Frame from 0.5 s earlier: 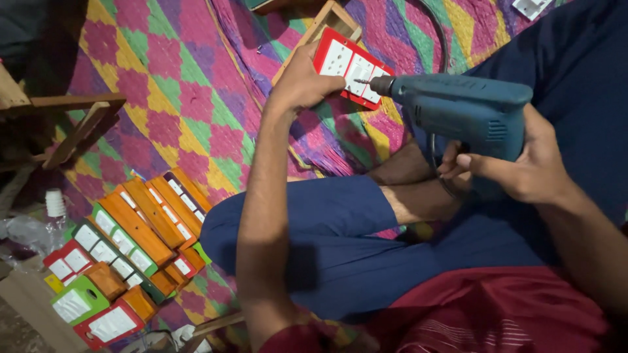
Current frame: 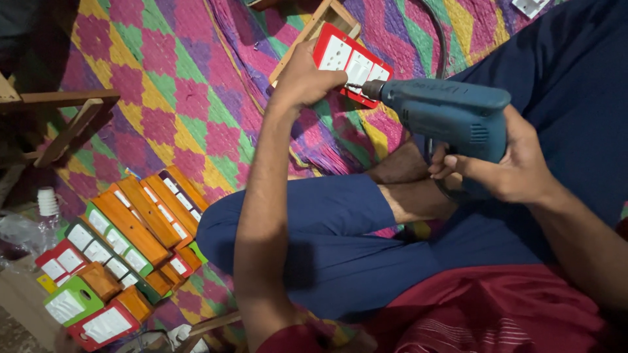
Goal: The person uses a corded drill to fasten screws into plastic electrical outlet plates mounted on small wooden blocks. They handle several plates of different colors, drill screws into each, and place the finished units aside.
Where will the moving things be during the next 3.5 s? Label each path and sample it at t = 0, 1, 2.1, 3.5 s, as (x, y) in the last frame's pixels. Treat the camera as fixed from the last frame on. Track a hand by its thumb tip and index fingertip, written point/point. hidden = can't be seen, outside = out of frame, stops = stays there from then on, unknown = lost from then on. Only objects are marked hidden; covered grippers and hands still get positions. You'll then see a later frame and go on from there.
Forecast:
teal corded drill: (448, 116) (469, 109) (476, 108) (471, 128)
red outlet plate with white sockets: (352, 67) (354, 67) (362, 76) (364, 74)
left hand: (345, 77)/(343, 57) (346, 63)/(348, 45) (357, 45)/(376, 54) (358, 51)/(366, 72)
right hand: (449, 161)/(450, 109) (468, 154)/(470, 103) (475, 147)/(487, 105) (475, 170)/(475, 117)

